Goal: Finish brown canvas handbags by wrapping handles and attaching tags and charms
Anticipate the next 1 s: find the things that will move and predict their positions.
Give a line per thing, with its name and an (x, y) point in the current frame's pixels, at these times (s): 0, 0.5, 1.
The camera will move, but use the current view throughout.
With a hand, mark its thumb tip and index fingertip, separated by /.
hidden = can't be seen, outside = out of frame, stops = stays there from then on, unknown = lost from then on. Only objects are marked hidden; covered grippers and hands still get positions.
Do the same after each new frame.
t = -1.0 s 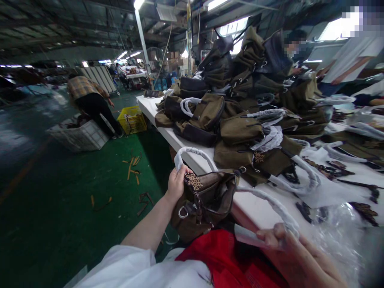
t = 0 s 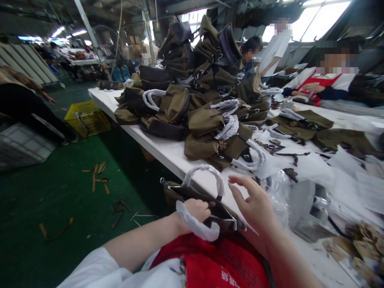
left hand: (210, 221)/(205, 217) (219, 230)/(225, 218) (192, 206)/(188, 190)
right hand: (231, 185)/(229, 181) (223, 199)/(223, 195) (205, 218)/(203, 210)

